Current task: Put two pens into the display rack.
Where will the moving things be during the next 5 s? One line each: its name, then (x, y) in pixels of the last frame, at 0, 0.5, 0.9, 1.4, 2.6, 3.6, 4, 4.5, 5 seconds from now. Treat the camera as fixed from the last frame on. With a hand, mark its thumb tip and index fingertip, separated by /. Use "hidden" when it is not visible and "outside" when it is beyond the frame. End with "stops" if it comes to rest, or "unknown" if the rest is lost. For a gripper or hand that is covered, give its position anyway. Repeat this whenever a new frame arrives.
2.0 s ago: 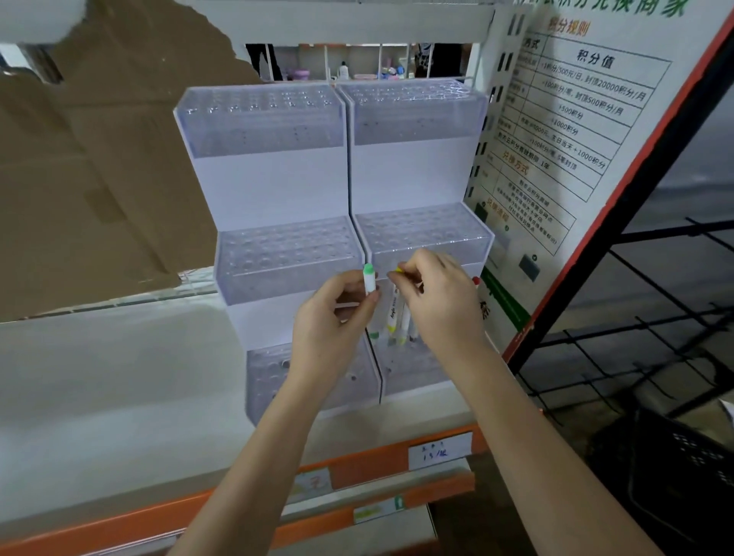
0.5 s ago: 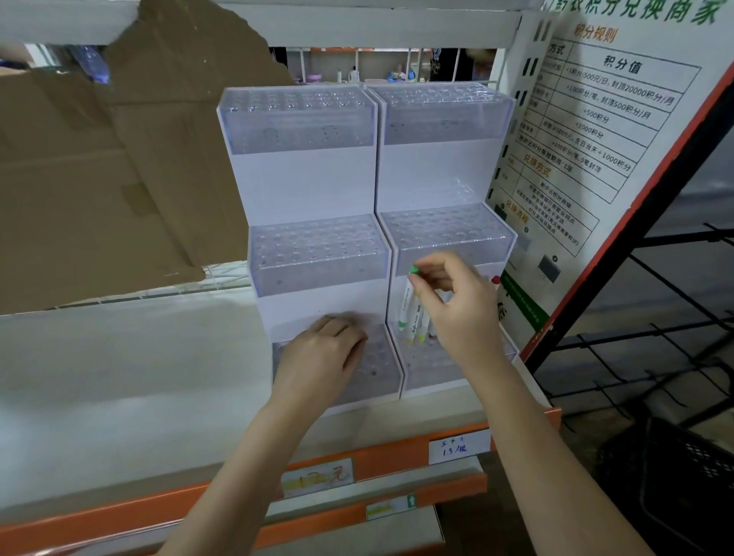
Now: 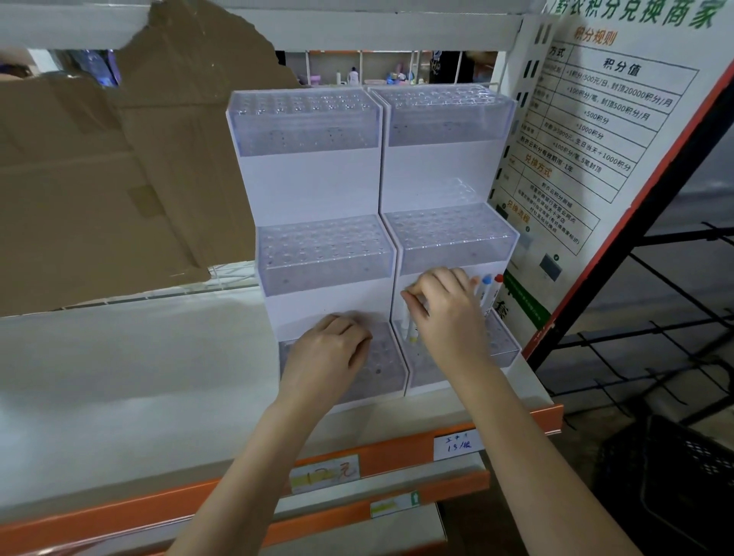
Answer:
white pen with blue cap: hidden hidden hidden hidden hidden (77, 457) (350, 478) (490, 313) (509, 281)
white pen with peach cap: hidden hidden outside outside outside (120, 495) (426, 534) (531, 324) (530, 277)
left hand: (363, 340)/(362, 346) (360, 341)/(357, 344) (261, 353)/(265, 363) outside outside (110, 419)/(96, 419) (387, 441)/(384, 436) (515, 284)/(522, 277) (517, 259)/(528, 250)
right hand: (410, 291)/(420, 298) (396, 326)/(392, 323) (309, 363)/(303, 357) outside outside (126, 458)/(137, 462) (433, 512)/(464, 496) (535, 317)/(566, 283) (528, 273)/(545, 245)

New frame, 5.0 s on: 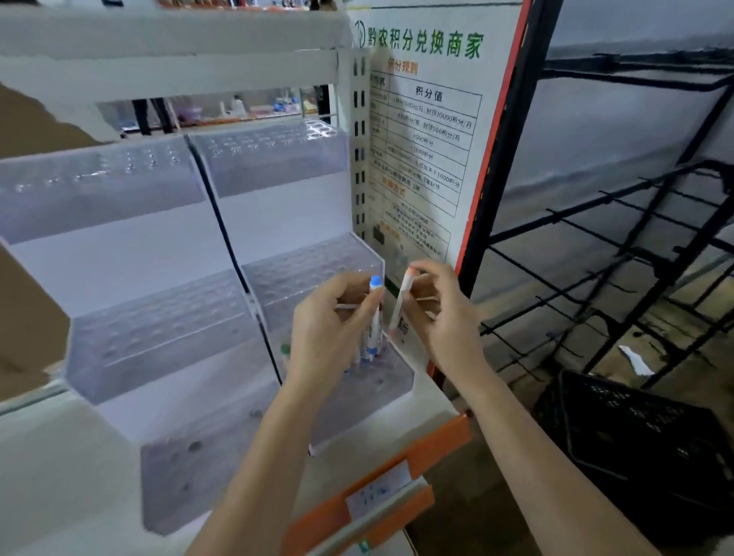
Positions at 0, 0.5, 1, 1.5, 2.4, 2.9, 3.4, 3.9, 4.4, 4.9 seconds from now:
white pen with blue cap: (374, 318) (367, 331) (374, 339) (389, 313) (375, 339) (375, 343) (375, 347) hidden hidden hidden
white pen with peach cap: (401, 302) (390, 337) hidden hidden hidden hidden (386, 342) hidden hidden hidden
left hand: (381, 291)/(383, 282) (365, 304)/(366, 295) (371, 318)/(376, 307) (356, 375)/(354, 376) (355, 379)/(355, 383) (345, 378)/(342, 380) (113, 504)/(126, 502) outside outside outside
right hand: (400, 297)/(406, 268) (385, 332)/(378, 315) (370, 349)/(367, 314) (386, 311)/(388, 273) (365, 312)/(376, 321) (366, 337)/(366, 336) (193, 470)/(195, 467) outside outside outside

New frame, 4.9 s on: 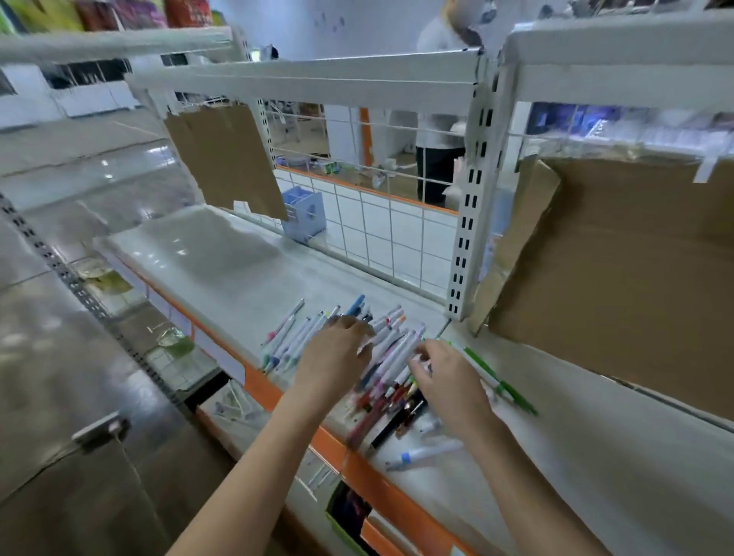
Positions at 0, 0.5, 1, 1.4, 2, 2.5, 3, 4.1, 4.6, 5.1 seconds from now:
white pen with red cap: hidden (376, 327) (423, 308) (632, 499) hidden hidden hidden hidden hidden hidden
white pen with pink cap: (398, 365) (410, 365) (441, 335) outside hidden hidden hidden hidden hidden hidden
left hand: (369, 337)/(375, 323) (375, 317)/(371, 318) (428, 309)/(430, 310) (630, 494)/(670, 491) unknown
right hand: (409, 352)/(416, 350) (401, 339)/(422, 330) (449, 317)/(454, 302) (719, 528)/outside unknown

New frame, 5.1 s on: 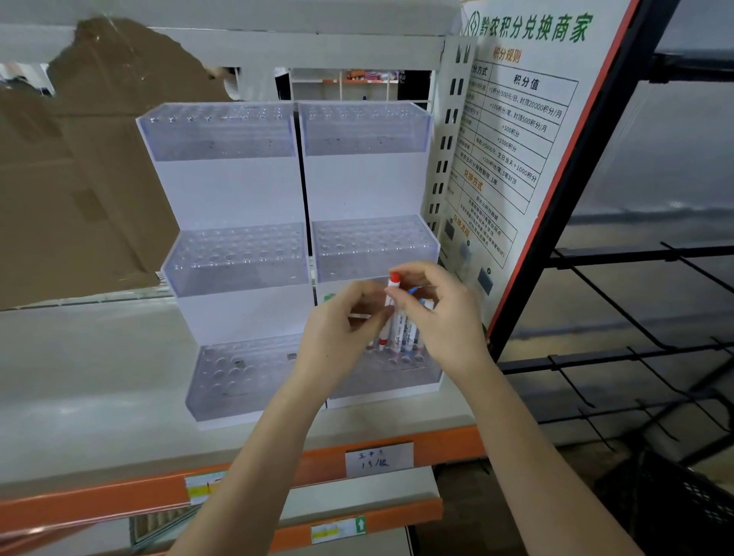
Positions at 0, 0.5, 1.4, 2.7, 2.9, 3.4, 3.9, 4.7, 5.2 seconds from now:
white pen with red cap: (388, 310) (393, 304) (384, 329) hidden hidden hidden hidden hidden hidden
white pen with grey cap: outside outside outside outside outside outside outside outside (82, 411)
white pen with blue cap: hidden hidden hidden outside outside outside outside outside (26, 498)
left hand: (386, 310)/(395, 297) (351, 345)/(352, 348) (346, 352)/(348, 347) outside outside outside outside outside (80, 401)/(76, 384)
right hand: (386, 287)/(388, 274) (395, 283)/(398, 269) (379, 308)/(395, 307) outside outside outside outside outside (111, 446)/(90, 446)

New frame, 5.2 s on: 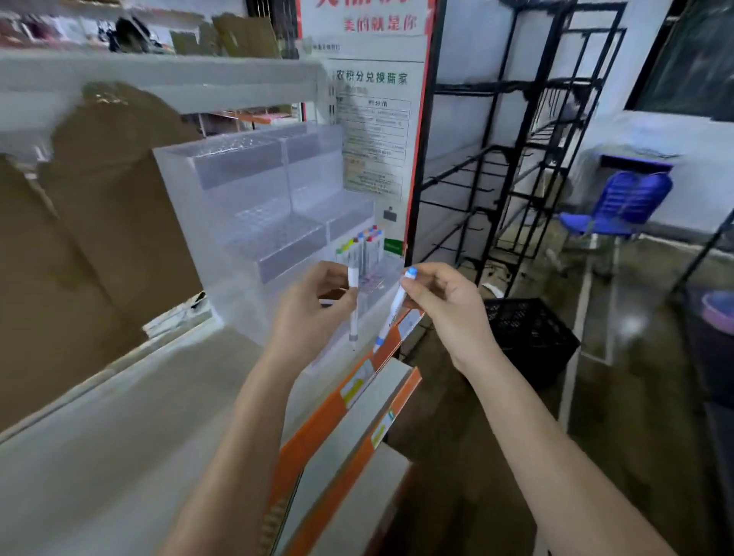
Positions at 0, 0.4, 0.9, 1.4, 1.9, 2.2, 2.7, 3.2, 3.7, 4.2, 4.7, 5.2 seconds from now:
white pen with grey cap: (353, 300) (371, 261) (357, 247) (359, 244) (356, 245) (363, 240) (372, 231) (366, 246) (367, 259) hidden hidden hidden
white pen with blue cap: (395, 308) (408, 251) (376, 235) (372, 242) (368, 254) stops
left hand: (358, 289)/(357, 278) (372, 252)/(375, 243) (357, 242)/(356, 235) (359, 239)/(359, 231) (356, 239)/(357, 230) (363, 240)/(362, 232) (352, 265)/(348, 271) (348, 294)/(348, 286) (349, 295)/(347, 289) (335, 289)/(329, 297) (176, 458)/(179, 461) outside
right hand: (401, 278)/(404, 273) (408, 233)/(413, 221) (372, 224)/(373, 217) (368, 228)/(365, 227) (360, 241)/(366, 241) (370, 221)/(361, 217) (369, 217)/(367, 206) (363, 230)/(361, 225) (355, 244)/(361, 248) (353, 262)/(346, 265) (234, 417)/(225, 423) outside

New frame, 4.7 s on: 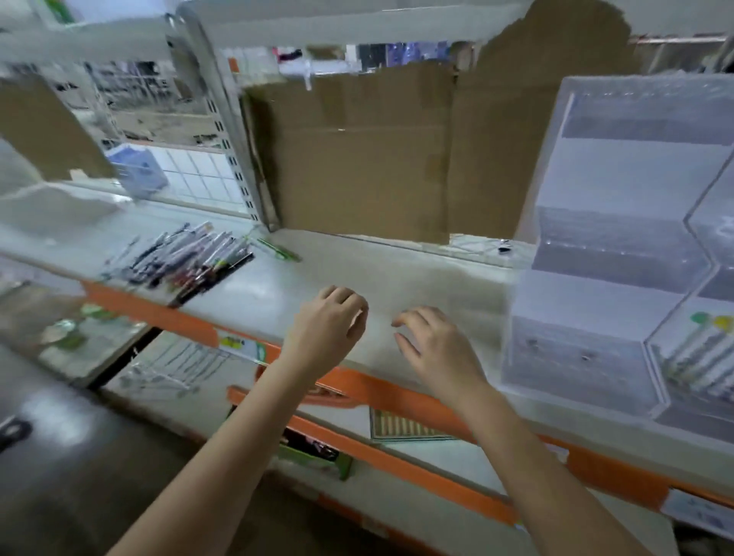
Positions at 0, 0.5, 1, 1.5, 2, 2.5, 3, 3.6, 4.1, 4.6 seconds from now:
black pen: (218, 277) (218, 277) (234, 263) (250, 248) (264, 225) (383, 285) (572, 382) (606, 314) (595, 293) (628, 305)
green pen: (279, 249) (279, 249) (279, 249) (287, 243) (306, 231) (423, 317) (617, 436) (650, 365) (674, 334) (673, 320)
left hand: (358, 313)/(360, 317) (246, 298)/(247, 300) (242, 253)/(245, 253) (251, 250)/(255, 249) (288, 215)/(292, 208) (424, 270)/(431, 261) (603, 360)/(628, 354) (633, 303)/(652, 290) (608, 279)/(623, 266) (638, 289)/(656, 276)
right hand: (399, 330)/(396, 328) (283, 292)/(283, 287) (293, 257)/(296, 251) (302, 241)/(302, 236) (337, 217)/(331, 208) (486, 303)/(474, 282) (679, 409)/(668, 385) (657, 336)/(651, 312) (662, 336)/(676, 281) (662, 332)/(671, 309)

